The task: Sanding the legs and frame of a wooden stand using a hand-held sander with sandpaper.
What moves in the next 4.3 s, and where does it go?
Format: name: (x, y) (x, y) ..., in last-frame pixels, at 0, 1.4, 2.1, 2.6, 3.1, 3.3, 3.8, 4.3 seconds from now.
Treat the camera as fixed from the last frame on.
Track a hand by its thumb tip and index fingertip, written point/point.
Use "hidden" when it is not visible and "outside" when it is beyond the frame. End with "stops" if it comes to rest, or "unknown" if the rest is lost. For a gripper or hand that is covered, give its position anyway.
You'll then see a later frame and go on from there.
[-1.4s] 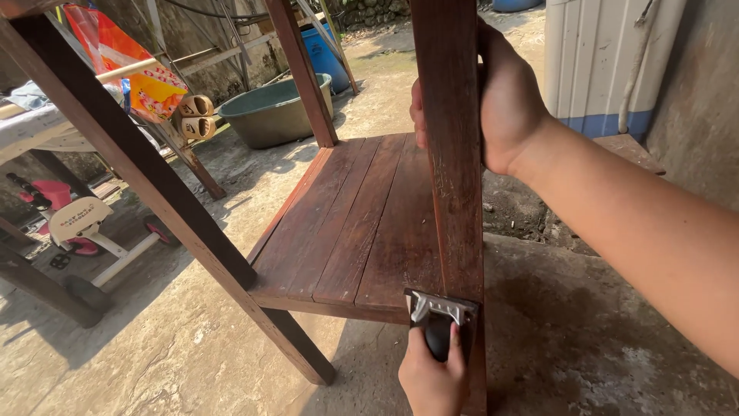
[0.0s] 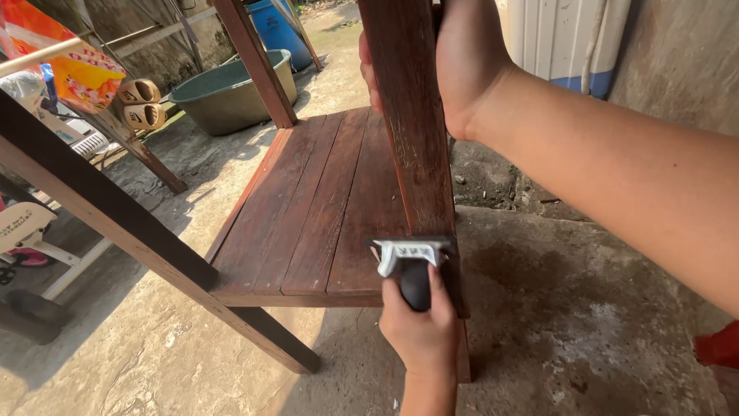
hand sander with black handle: (416, 275) (394, 227) (388, 224) (428, 286) (439, 281) (445, 277) (419, 280) (414, 259)
dark wooden stand: (335, 202) (325, 206) (316, 204) (315, 200) (332, 211) (346, 201) (339, 216) (344, 216)
left hand: (438, 280)/(418, 284) (405, 219)/(387, 236) (401, 218)/(383, 237) (444, 289)/(424, 293) (450, 271)/(434, 276) (455, 277)/(437, 280) (444, 278)/(434, 289) (441, 267)/(433, 280)
right hand: outside/(369, 52) outside/(369, 42) outside/(364, 39) outside/(359, 33) outside/(362, 47) outside/(366, 45) outside/(366, 49) outside/(366, 55)

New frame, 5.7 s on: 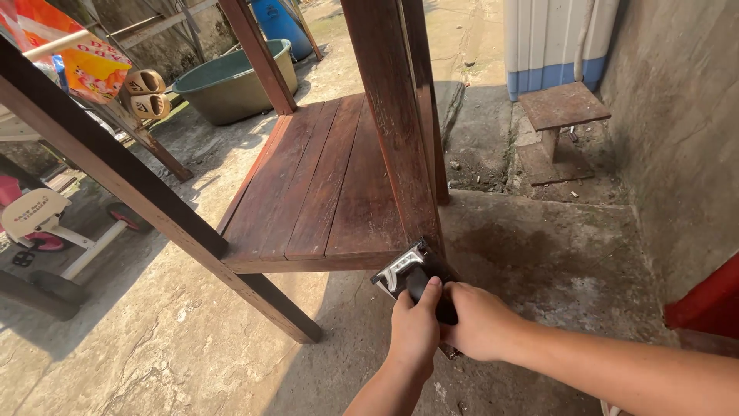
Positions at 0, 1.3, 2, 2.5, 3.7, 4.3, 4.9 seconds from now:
hand sander with black handle: (420, 289) (478, 274) (470, 274) (471, 281) (467, 275) (469, 255) (460, 278)
left hand: (431, 277)/(434, 288) (386, 183)/(399, 188) (391, 180)/(399, 178) (391, 178)/(400, 175) (389, 178)/(396, 175) stops
right hand: (438, 331)/(445, 304) (468, 307)/(458, 284) (457, 308)/(454, 279) (460, 300)/(454, 277) (457, 303)/(452, 281) (464, 288)/(455, 267) (448, 311)/(454, 297)

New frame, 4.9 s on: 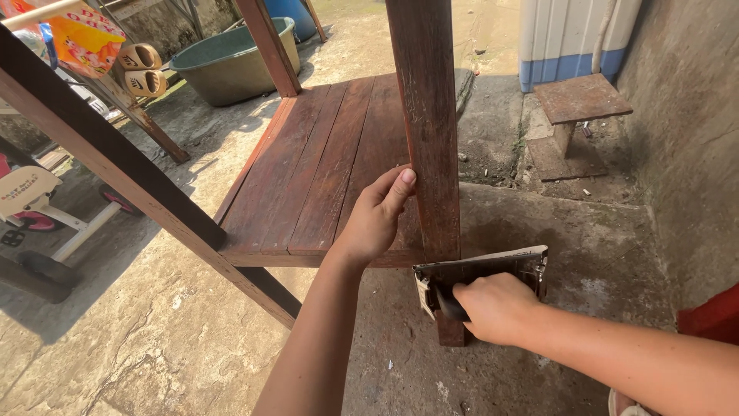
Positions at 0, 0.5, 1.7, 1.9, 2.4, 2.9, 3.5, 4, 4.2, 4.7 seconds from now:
hand sander with black handle: (480, 282) (489, 243) (480, 302) (495, 343) (486, 313) (494, 291) (512, 260) (515, 258) (503, 272) (493, 267)
left hand: (410, 173)/(421, 170) (415, 174)/(422, 171) (418, 171)/(421, 163) (416, 172)/(422, 165) (416, 171)/(421, 164) (415, 173)/(422, 166) (416, 175)/(421, 171) (285, 231)/(285, 226) (304, 222)/(308, 220) (334, 230)/(339, 225)
right hand: (466, 317)/(472, 302) (465, 297)/(470, 281) (461, 346)/(471, 329) (468, 385)/(486, 366) (452, 360)/(479, 341) (449, 327)/(471, 310) (462, 303)/(486, 281) (465, 298)/(488, 275) (457, 301)/(482, 282) (451, 301)/(475, 281)

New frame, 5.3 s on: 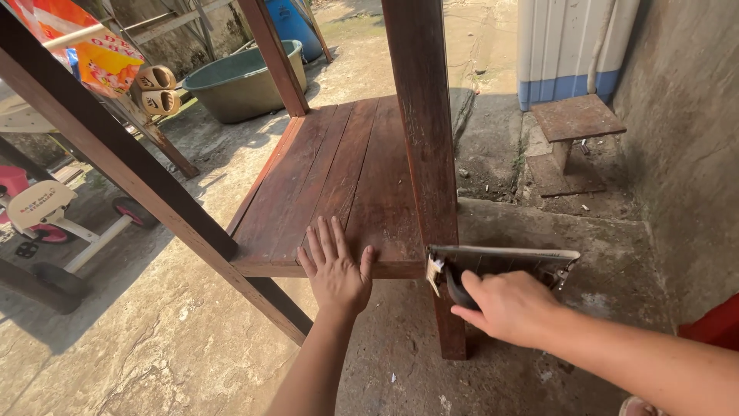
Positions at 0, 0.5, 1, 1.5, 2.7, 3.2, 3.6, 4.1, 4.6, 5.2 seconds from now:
hand sander with black handle: (500, 277) (483, 302) (452, 269) (452, 249) (466, 299) (502, 289) (506, 271) (510, 265) (503, 259) (489, 293)
dark wooden stand: (346, 183) (346, 183) (346, 183) (346, 183) (346, 183) (346, 183) (341, 184) (337, 187) (335, 191) (328, 183)
left hand: (369, 246)/(334, 217) (338, 234)/(301, 201) (308, 238)/(272, 206) (309, 231)/(283, 205) (463, 365)/(440, 340) (503, 375)/(481, 357) (416, 176)/(396, 165) (425, 171)/(412, 165) (421, 173)/(407, 166) (426, 80)/(454, 90)
right hand: (456, 307)/(479, 286) (448, 331)/(467, 310) (409, 309)/(433, 289) (404, 296)/(431, 278) (473, 360)/(468, 328) (492, 284)/(488, 297) (463, 302)/(497, 295) (467, 297)/(489, 287) (462, 300)/(480, 286) (462, 319)/(479, 310)

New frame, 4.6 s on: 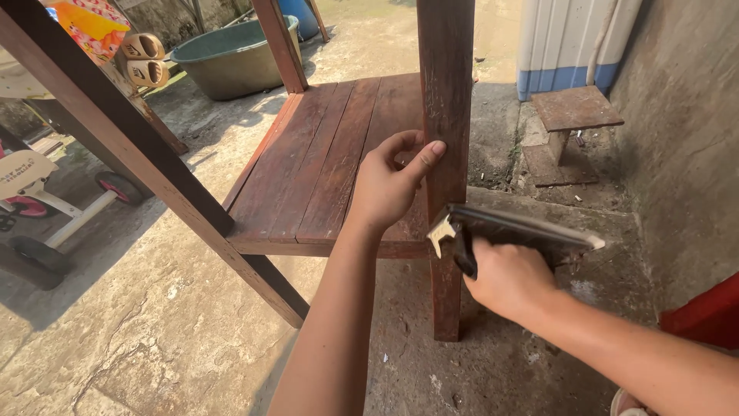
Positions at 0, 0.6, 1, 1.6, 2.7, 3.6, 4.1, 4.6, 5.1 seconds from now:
hand sander with black handle: (510, 239) (492, 272) (502, 273) (494, 278) (481, 259) (324, 246) (408, 246) (439, 250) (427, 250)
dark wooden stand: (342, 159) (332, 152) (335, 151) (341, 149) (328, 140) (329, 148) (321, 154) stops
left hand: (439, 143)/(421, 136) (449, 42)/(476, 56) unknown
right hand: (466, 278)/(484, 265) (464, 297)/(480, 289) (471, 305)/(486, 292) (459, 290)/(472, 288) (443, 280)/(458, 278) (302, 278)/(308, 269) (383, 281)/(394, 269) (411, 279)/(418, 275) (411, 285)/(412, 275)

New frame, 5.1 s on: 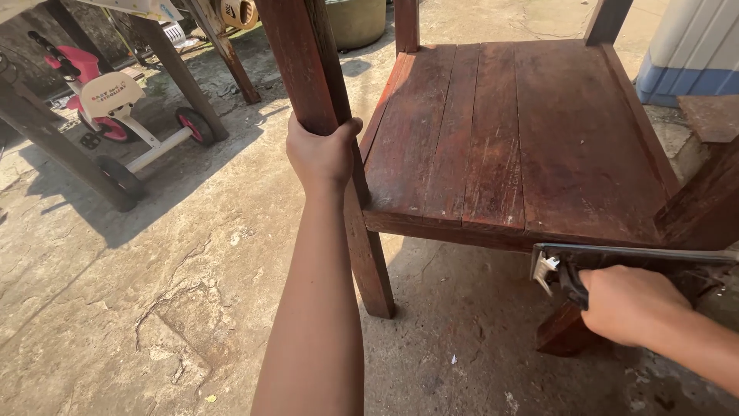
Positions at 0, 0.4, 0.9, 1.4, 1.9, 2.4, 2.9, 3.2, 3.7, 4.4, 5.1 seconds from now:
hand sander with black handle: (628, 275) (473, 238) (419, 239) (573, 256) (573, 249) (642, 228) (653, 212) (622, 207) (584, 183) (604, 177) (443, 283)
dark wooden stand: (510, 139) (515, 132) (508, 137) (504, 131) (515, 130) (544, 124) (666, 136) (677, 142) (629, 103) (638, 113) (613, 95)
left hand: (357, 118)/(325, 105) (360, 119)/(326, 105) (358, 118)/(326, 103) (357, 119)/(322, 102) (355, 116)/(324, 103) (400, 131)/(359, 120) (489, 192)/(431, 191) (520, 197)/(451, 200) (497, 140)/(440, 136) (443, 123)/(452, 130) outside
right hand: (600, 312)/(591, 298) (449, 273)/(452, 266) (409, 269)/(412, 265) (531, 292)/(537, 283) (534, 288)/(539, 278) (606, 269)/(615, 264) (637, 252)/(644, 242) (622, 240)/(622, 231) (585, 174)/(587, 182) (633, 150)/(620, 178) (444, 291)/(447, 279)

